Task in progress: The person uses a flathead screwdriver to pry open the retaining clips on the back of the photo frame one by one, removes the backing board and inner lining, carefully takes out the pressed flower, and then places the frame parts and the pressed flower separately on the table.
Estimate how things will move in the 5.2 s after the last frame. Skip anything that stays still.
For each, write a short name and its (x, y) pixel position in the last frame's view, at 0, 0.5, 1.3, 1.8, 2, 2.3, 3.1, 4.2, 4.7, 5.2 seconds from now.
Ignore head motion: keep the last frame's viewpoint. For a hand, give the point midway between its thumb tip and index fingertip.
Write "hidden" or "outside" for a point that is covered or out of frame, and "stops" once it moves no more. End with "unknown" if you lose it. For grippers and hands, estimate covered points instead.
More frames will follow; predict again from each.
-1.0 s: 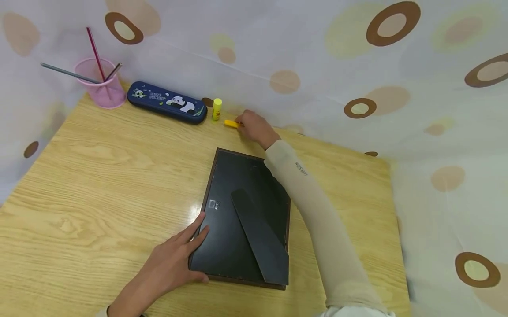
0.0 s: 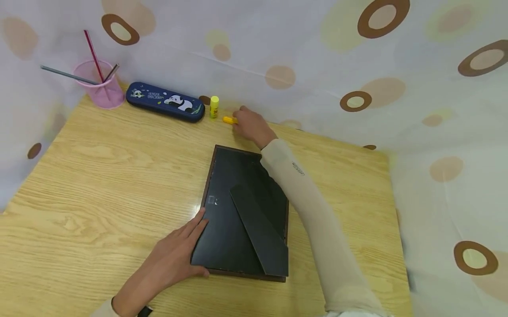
black backing board with stand: (245, 210) (245, 210) (245, 210) (245, 210) (245, 210) (245, 210) (248, 209) (271, 193) (295, 188) (313, 192)
left hand: (217, 243) (223, 211) (231, 174) (231, 182) (231, 182) (225, 175) (220, 169) stops
right hand: (241, 124) (262, 135) (275, 176) (257, 203) (252, 206) (251, 204) (254, 202) (286, 190) (309, 185) (328, 188)

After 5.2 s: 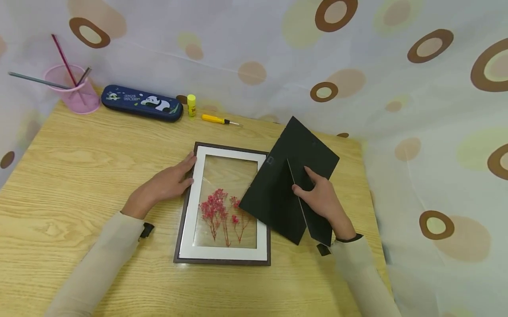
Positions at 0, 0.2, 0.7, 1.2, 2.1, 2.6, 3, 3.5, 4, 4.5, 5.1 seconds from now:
black backing board with stand: (290, 180) (298, 178) (319, 179) (328, 184) (333, 176) (334, 174) stops
right hand: (304, 175) (312, 173) (330, 173) (336, 175) (338, 175) (341, 172) (343, 172) (338, 167) (298, 164) (270, 173) (264, 180)

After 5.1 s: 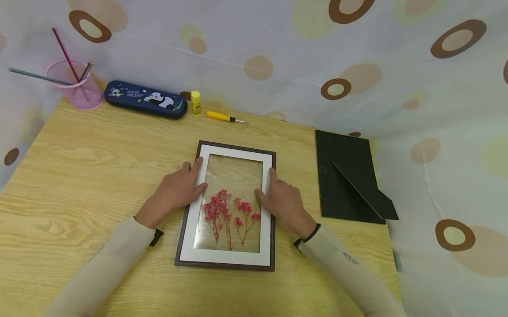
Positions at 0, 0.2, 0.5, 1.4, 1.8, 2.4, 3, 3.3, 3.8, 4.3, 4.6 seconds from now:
white mat liner: (232, 203) (232, 202) (232, 202) (232, 203) (232, 204) (232, 201) (231, 200) (231, 200) (234, 198) (232, 185) (229, 184)
left hand: (211, 170) (211, 169) (210, 169) (209, 169) (209, 169) (209, 169) (210, 172) (210, 173) (208, 172) (205, 180) (198, 179)
right hand: (270, 181) (271, 182) (272, 183) (273, 183) (275, 178) (272, 175) (270, 173) (272, 173) (276, 170) stops

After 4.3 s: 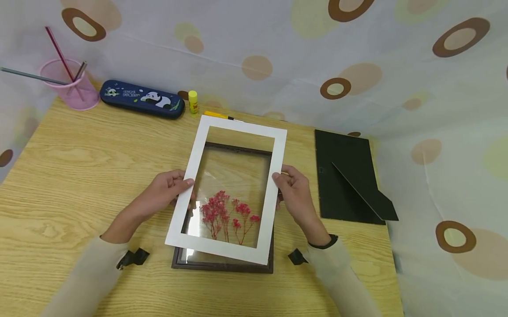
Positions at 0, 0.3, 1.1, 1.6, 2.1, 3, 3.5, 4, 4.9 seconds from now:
white mat liner: (230, 186) (227, 186) (196, 178) (166, 179) (132, 173) (80, 166) (67, 166) stops
left hand: (202, 181) (196, 180) (164, 178) (135, 182) (98, 177) (46, 166) (34, 167) stops
right hand: (278, 170) (275, 172) (273, 184) (275, 191) stops

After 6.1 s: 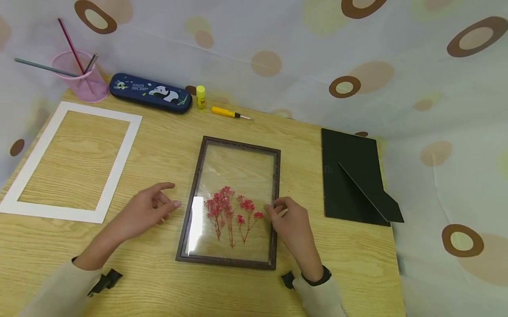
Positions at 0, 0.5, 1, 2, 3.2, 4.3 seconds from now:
short branching pink pressed flower: (248, 217) (248, 217) (247, 216) (245, 213) (279, 199) (306, 141)
long-stemmed pink pressed flower: (229, 213) (229, 213) (229, 213) (232, 210) (247, 206) (247, 206)
left hand: (186, 191) (199, 208) stops
right hand: (274, 205) (252, 231) (249, 224) (250, 226) (281, 207) (308, 151)

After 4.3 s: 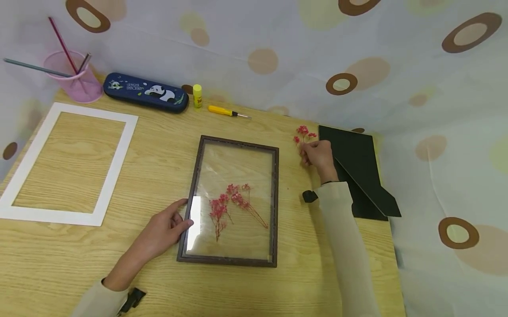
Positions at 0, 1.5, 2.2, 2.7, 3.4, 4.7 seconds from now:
long-stemmed pink pressed flower: (246, 204) (246, 204) (246, 204) (246, 204) (248, 202) (310, 173)
right hand: (306, 148) (305, 149) (275, 197) (263, 216) (263, 218) (313, 184)

